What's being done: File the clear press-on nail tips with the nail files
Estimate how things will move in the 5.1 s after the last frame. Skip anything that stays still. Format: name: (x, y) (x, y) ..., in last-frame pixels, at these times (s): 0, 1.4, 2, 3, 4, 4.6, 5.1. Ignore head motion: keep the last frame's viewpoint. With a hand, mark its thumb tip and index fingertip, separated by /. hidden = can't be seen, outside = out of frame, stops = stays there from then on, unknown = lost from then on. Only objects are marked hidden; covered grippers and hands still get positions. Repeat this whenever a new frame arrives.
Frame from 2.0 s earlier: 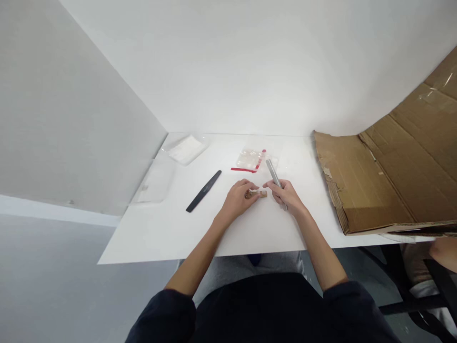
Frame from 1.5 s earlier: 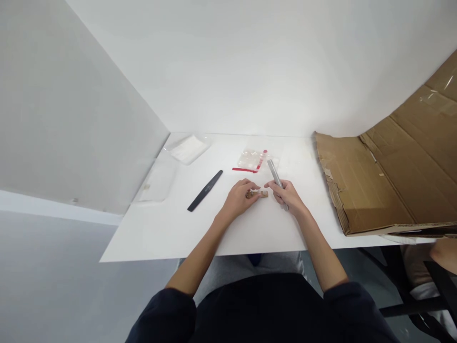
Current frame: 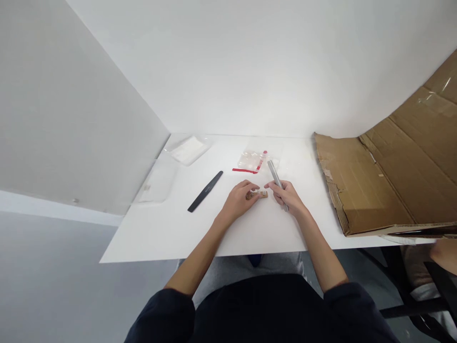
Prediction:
silver nail file: (277, 182) (276, 183) (278, 183) (278, 183) (283, 179) (302, 176) (306, 177)
left hand: (260, 194)/(259, 190) (262, 194)/(259, 192) (261, 196)/(260, 191) (259, 194)/(258, 187) (243, 162)/(246, 157) (237, 164)/(241, 161) (260, 167)/(265, 165)
right hand: (269, 183)/(266, 188) (266, 184)/(267, 188) (267, 183)/(267, 187) (268, 183)/(268, 186) (274, 179)/(272, 181) (296, 169)/(293, 171) (299, 168)/(296, 171)

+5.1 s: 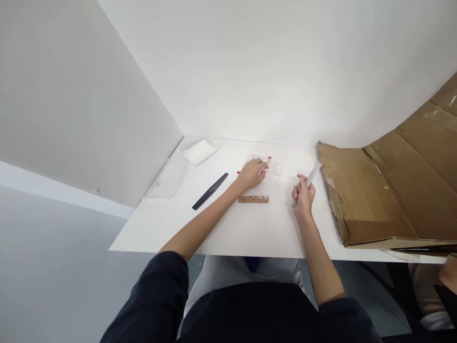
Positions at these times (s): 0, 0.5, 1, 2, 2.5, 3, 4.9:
silver nail file: (307, 184) (307, 182) (307, 182) (304, 181) (289, 182) (284, 184) (266, 178)
clear press-on nail tip: hidden hidden hidden (271, 166) (278, 183) hidden hidden
left hand: (264, 171)/(268, 170) (273, 174)/(273, 172) (268, 169)/(273, 166) (272, 163)/(271, 170) (278, 180)/(274, 183) (229, 158)/(230, 174) (241, 288)/(247, 279)
right hand: (301, 175)/(298, 178) (300, 175)/(297, 177) (298, 175)/(296, 177) (294, 175)/(292, 178) (280, 181)/(280, 185) (280, 183)/(280, 185) (277, 185)/(279, 189)

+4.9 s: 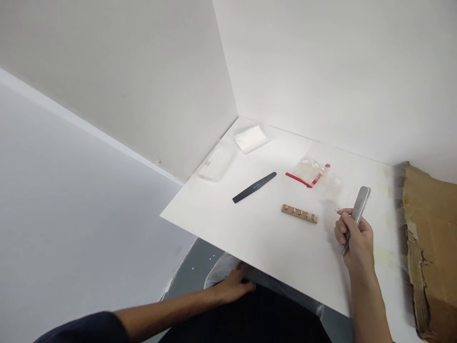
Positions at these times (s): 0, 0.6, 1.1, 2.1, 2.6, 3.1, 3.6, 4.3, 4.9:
black nail file: (255, 188) (259, 184) (301, 165) (297, 194) (306, 200) (307, 197) (308, 198) (308, 196) (311, 200)
silver nail file: (356, 217) (331, 211) (342, 211) (315, 191) stops
clear press-on nail tip: hidden hidden hidden hidden hidden (330, 202) (319, 199) (317, 198) (316, 200)
left hand: (265, 305)/(271, 293) (256, 188)/(254, 189) (294, 174)/(292, 178) (306, 198)/(302, 192) (305, 207)/(307, 201) (304, 206)/(307, 202) (301, 206)/(308, 200) (300, 203)/(305, 197) (298, 205)/(311, 198)
right hand: (341, 211)/(339, 215) (334, 209)/(332, 212) (334, 206)/(335, 210) (354, 207)/(354, 210) (354, 209)/(357, 211) (334, 198)/(334, 203) (319, 198)/(322, 206) (320, 199)/(318, 204) (316, 199)/(318, 210)

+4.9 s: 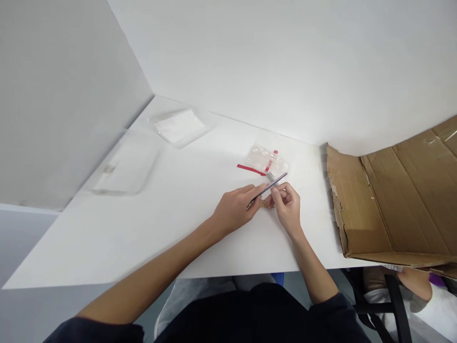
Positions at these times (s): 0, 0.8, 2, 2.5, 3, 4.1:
left hand: (257, 197)/(267, 187) (255, 197)/(267, 188) (256, 197)/(271, 186) (256, 198)/(270, 188) (256, 197)/(269, 189) (264, 196)/(267, 199)

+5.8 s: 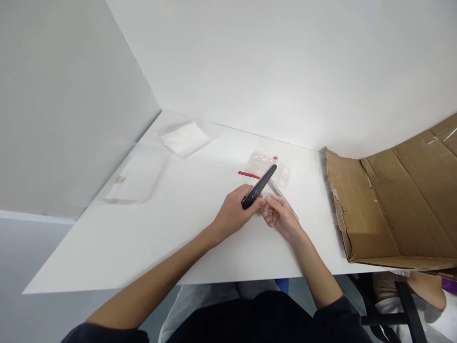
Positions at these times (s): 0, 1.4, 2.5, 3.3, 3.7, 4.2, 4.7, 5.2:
black nail file: (259, 187) (263, 193) (264, 194) (267, 193) (265, 192) (265, 192) (267, 195) (268, 196)
left hand: (261, 199)/(259, 202) (264, 205)/(265, 204) (257, 203)/(265, 197) (255, 203)/(265, 194) (256, 202)/(266, 194) (256, 203)/(266, 195) stops
right hand: (265, 196)/(264, 207) (269, 196)/(270, 201) (264, 202)/(262, 205) (270, 200)/(268, 200) (267, 200)/(268, 198) (269, 200)/(268, 203) (264, 200)/(267, 216) (266, 199)/(271, 215)

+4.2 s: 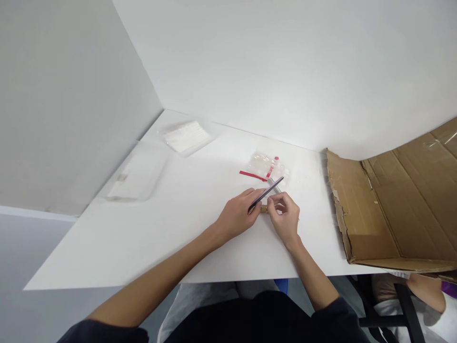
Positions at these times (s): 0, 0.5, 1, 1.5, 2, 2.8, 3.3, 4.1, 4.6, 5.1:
black nail file: (266, 192) (268, 195) (269, 196) (270, 195) (269, 195) (269, 195) (268, 197) (268, 195) (245, 173) (224, 173)
clear press-on nail tip: (268, 198) (266, 201) (267, 201) (267, 200) (270, 198) (265, 201) (264, 202) (264, 201) (279, 193) hidden
left hand: (257, 203)/(267, 195) (258, 205)/(269, 198) (257, 205)/(270, 197) (256, 205)/(271, 196) (259, 205)/(271, 196) (255, 205)/(269, 195) (256, 206)/(269, 196) (256, 204)/(270, 194) (243, 186)/(245, 171) (224, 179)/(224, 170)
right hand: (270, 200)/(269, 204) (266, 200)/(268, 216) (267, 199)/(272, 215) (268, 198)/(273, 213) (272, 194)/(274, 212) (267, 197)/(273, 215) (265, 200)/(273, 218) (265, 197)/(271, 214) (281, 190)/(280, 208) (277, 196)/(269, 205)

